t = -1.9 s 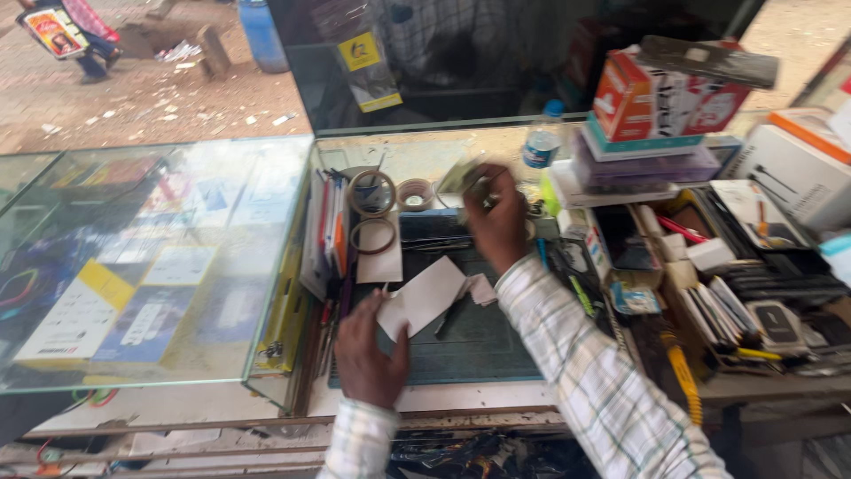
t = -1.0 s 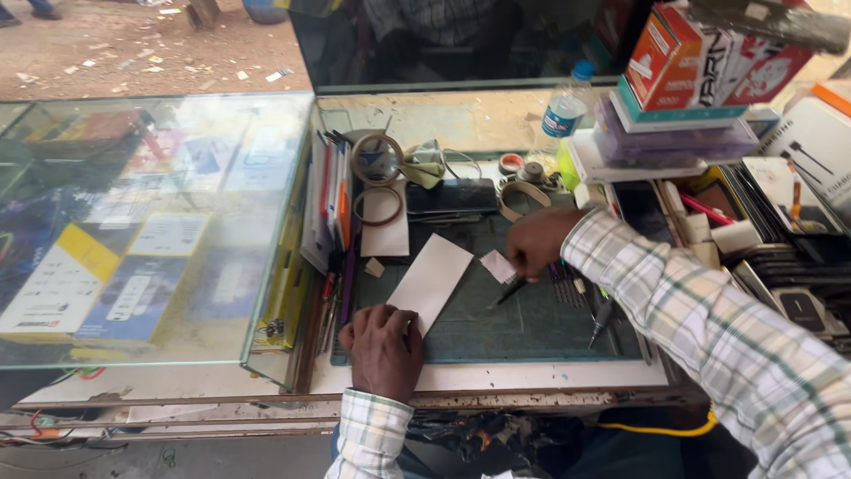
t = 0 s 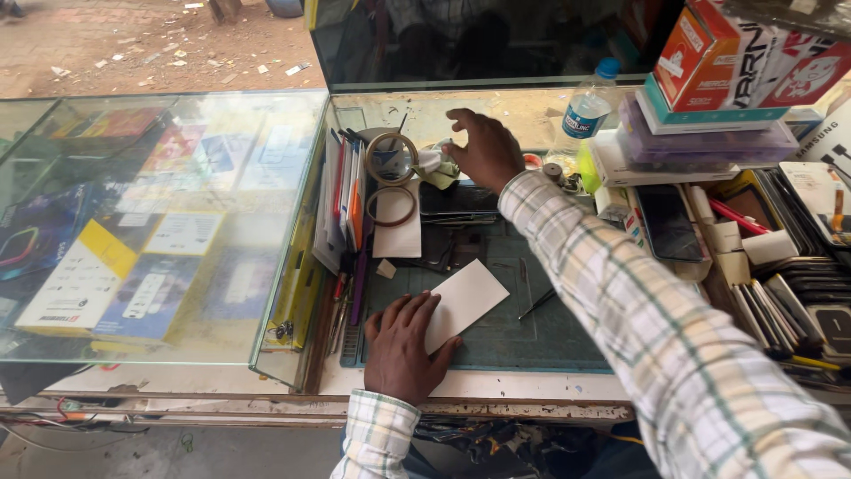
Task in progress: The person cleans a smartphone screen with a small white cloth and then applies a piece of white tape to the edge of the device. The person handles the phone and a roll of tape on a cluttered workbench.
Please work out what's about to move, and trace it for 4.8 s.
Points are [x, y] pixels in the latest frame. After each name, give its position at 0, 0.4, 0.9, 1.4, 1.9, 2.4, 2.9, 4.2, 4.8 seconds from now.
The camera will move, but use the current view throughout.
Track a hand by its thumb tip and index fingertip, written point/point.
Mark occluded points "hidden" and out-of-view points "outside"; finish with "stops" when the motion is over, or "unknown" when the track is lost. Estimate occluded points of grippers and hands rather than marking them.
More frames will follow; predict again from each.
long white sheet: [459, 305] [456, 304] [464, 343] [470, 339] [466, 336] [452, 326] [440, 325] hidden hidden
white rectangular sheet: [398, 225] [398, 225] [398, 225] [398, 225] [413, 203] [473, 185] [466, 367] [361, 174] hidden
black tweezers: [537, 305] [536, 302] [471, 237] [435, 226] [472, 200] [518, 167] [510, 349] [358, 201] [461, 185]
thin red tape ring: [391, 206] [391, 206] [391, 206] [391, 206] [398, 201] [411, 279] [411, 279] hidden [414, 276]
left hand: [455, 340]/[432, 293] [438, 332]/[428, 304] [443, 343]/[437, 332] [453, 341]/[439, 328] [456, 348]/[435, 302] [433, 336]/[415, 312] [419, 330]/[413, 321] [372, 275]/[354, 233] [393, 289]/[381, 253]
right hand: [441, 151]/[447, 123] [555, 302]/[550, 286] [450, 254]/[462, 225] [427, 228]/[436, 225] [429, 182]/[428, 190] [497, 176]/[497, 179] [504, 336]/[455, 316] [348, 207]/[356, 210] [423, 256]/[437, 240]

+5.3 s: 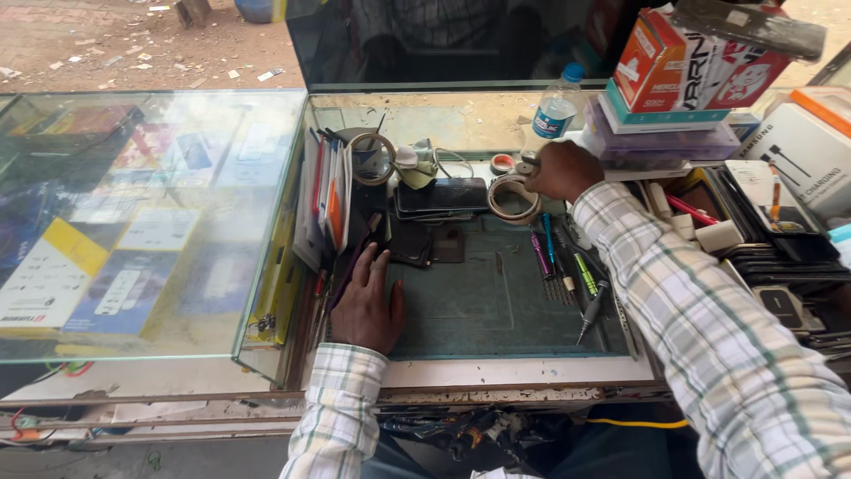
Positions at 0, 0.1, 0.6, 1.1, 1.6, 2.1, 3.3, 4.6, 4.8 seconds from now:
black tweezers: [529, 161] [527, 177] [520, 130] [489, 143] [461, 113] [383, 123] hidden [380, 215] [374, 217]
thin red tape ring: [512, 197] [512, 200] [495, 148] [475, 158] [445, 132] [371, 143] [491, 160] [481, 146] [481, 146]
wide brown tape roll: [513, 202] [512, 204] [496, 155] [477, 162] [446, 135] [372, 148] [491, 166] [486, 157] [486, 157]
cream tape roll: [370, 158] [370, 158] [370, 158] [370, 158] [370, 158] [365, 150] [483, 168] stops
left hand: [396, 284]/[382, 252] [396, 282]/[382, 252] [398, 286]/[386, 253] [397, 286]/[387, 258] [401, 284]/[392, 259] [399, 284]/[390, 259] [401, 284]/[393, 263] [380, 280]/[339, 230] [383, 280]/[340, 233]
right hand: [527, 188]/[541, 181] [523, 198]/[540, 190] [508, 153]/[525, 153] [488, 155]/[506, 148] [444, 128]/[473, 138] [380, 135]/[387, 131] [500, 154]/[512, 139] [373, 231]/[393, 220] [365, 235]/[392, 225]

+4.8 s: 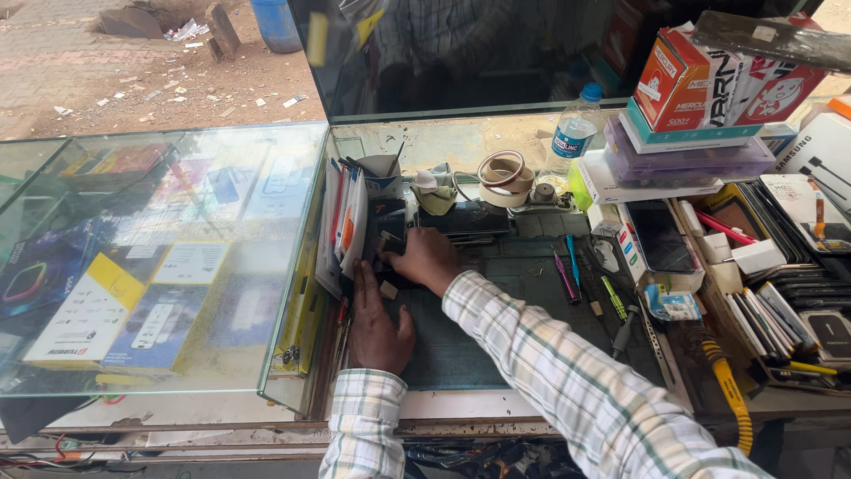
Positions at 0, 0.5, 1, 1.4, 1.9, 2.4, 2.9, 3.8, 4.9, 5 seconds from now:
black tweezers: [392, 242] [396, 226] [396, 220] [399, 218] [402, 216] [406, 213] [386, 212] [347, 215] [450, 249] [458, 248]
black printed packet: hidden hidden hidden [413, 267] [394, 242] [379, 221] hidden hidden [381, 243] [381, 243]
left hand: [402, 307]/[359, 260] [404, 307]/[361, 260] [395, 308]/[376, 260] [392, 311]/[373, 258] [398, 310]/[369, 261] [396, 309]/[366, 263] [382, 310]/[364, 289] [378, 391]/[369, 380] [381, 383]/[371, 362] [380, 382]/[371, 361]
right hand: [383, 260]/[410, 249] [374, 242]/[387, 211] [390, 238]/[384, 222] [426, 294]/[425, 255] [381, 246]/[409, 231] [400, 224]/[403, 206] [371, 228]/[392, 207] [366, 220]/[373, 194] [446, 274]/[457, 253] [441, 295]/[449, 264]

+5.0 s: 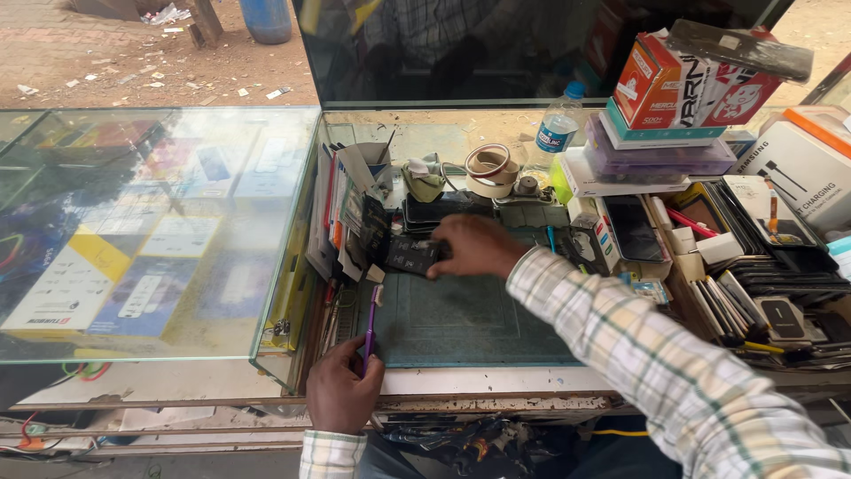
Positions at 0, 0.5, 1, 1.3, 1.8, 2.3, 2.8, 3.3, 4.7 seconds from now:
black tweezers: [452, 233] [489, 232] [525, 232] [541, 219] [565, 208] hidden hidden hidden hidden
purple toothbrush: [370, 329] [369, 327] [370, 321] [375, 320] [392, 314] [503, 301] [584, 258] [592, 264] [592, 264]
left hand: [374, 356]/[365, 337] [372, 359]/[364, 340] [374, 353]/[364, 339] [378, 353]/[368, 341] [394, 348]/[384, 335] [514, 315]/[502, 302] [594, 255]/[581, 242] [582, 275]/[564, 267] [493, 355]/[492, 349]
right hand: [434, 277]/[443, 248] [430, 279]/[433, 245] [539, 244]/[529, 232] [553, 234]/[549, 220] [583, 229]/[568, 209] [584, 241]/[596, 228] [757, 327]/[754, 303] [800, 439]/[790, 426] [663, 450]/[655, 445]

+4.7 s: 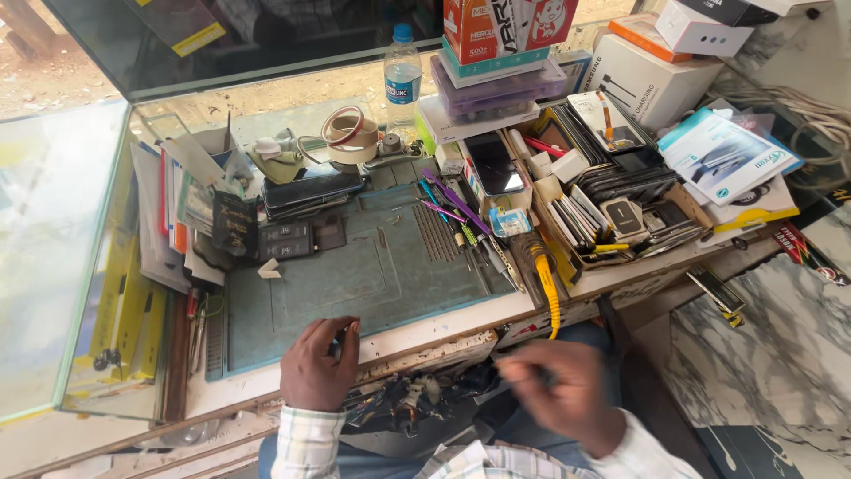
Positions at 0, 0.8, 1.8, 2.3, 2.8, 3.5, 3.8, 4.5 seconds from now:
blue smartphone: hidden hidden hidden hidden hidden [327, 177] [323, 184] [238, 161]
left hand: [353, 326]/[353, 320] [362, 337]/[359, 333] [372, 351]/[363, 335] [363, 348]/[360, 343] [331, 265]/[317, 254] [303, 214]/[301, 166] [287, 187]/[297, 179] [220, 185]/[214, 172]
right hand: [513, 370]/[509, 366] [419, 347]/[429, 343] [408, 319]/[438, 316] [409, 319]/[437, 319] [415, 305]/[442, 313] stops

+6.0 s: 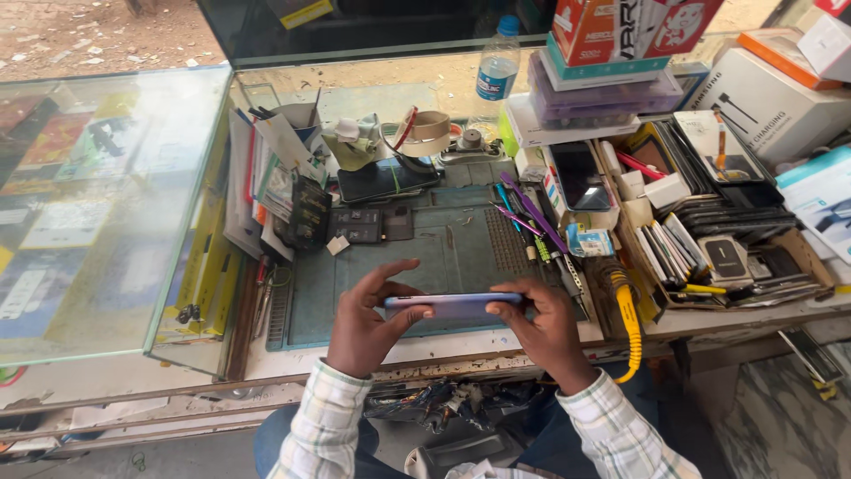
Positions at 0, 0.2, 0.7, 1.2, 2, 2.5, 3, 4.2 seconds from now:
blue smartphone: [452, 303] [449, 310] [452, 337] [442, 320] [363, 307] [311, 315] [314, 314] [404, 263]
black printed packet: [308, 212] [308, 212] [308, 212] [308, 212] [308, 212] [308, 212] [315, 229] [498, 283]
left hand: [432, 315]/[418, 263] [429, 326]/[418, 284] [433, 342]/[447, 315] [448, 316]/[439, 280] [364, 307]/[371, 251] [294, 321]/[306, 267] [299, 314]/[312, 265] [405, 256]/[391, 239]
right hand: [487, 308]/[493, 292] [492, 314]/[497, 295] [491, 329]/[497, 313] [462, 337]/[479, 278] [455, 275]/[459, 267] [329, 242]/[331, 228] [325, 222]/[321, 212] [468, 288]/[464, 282]

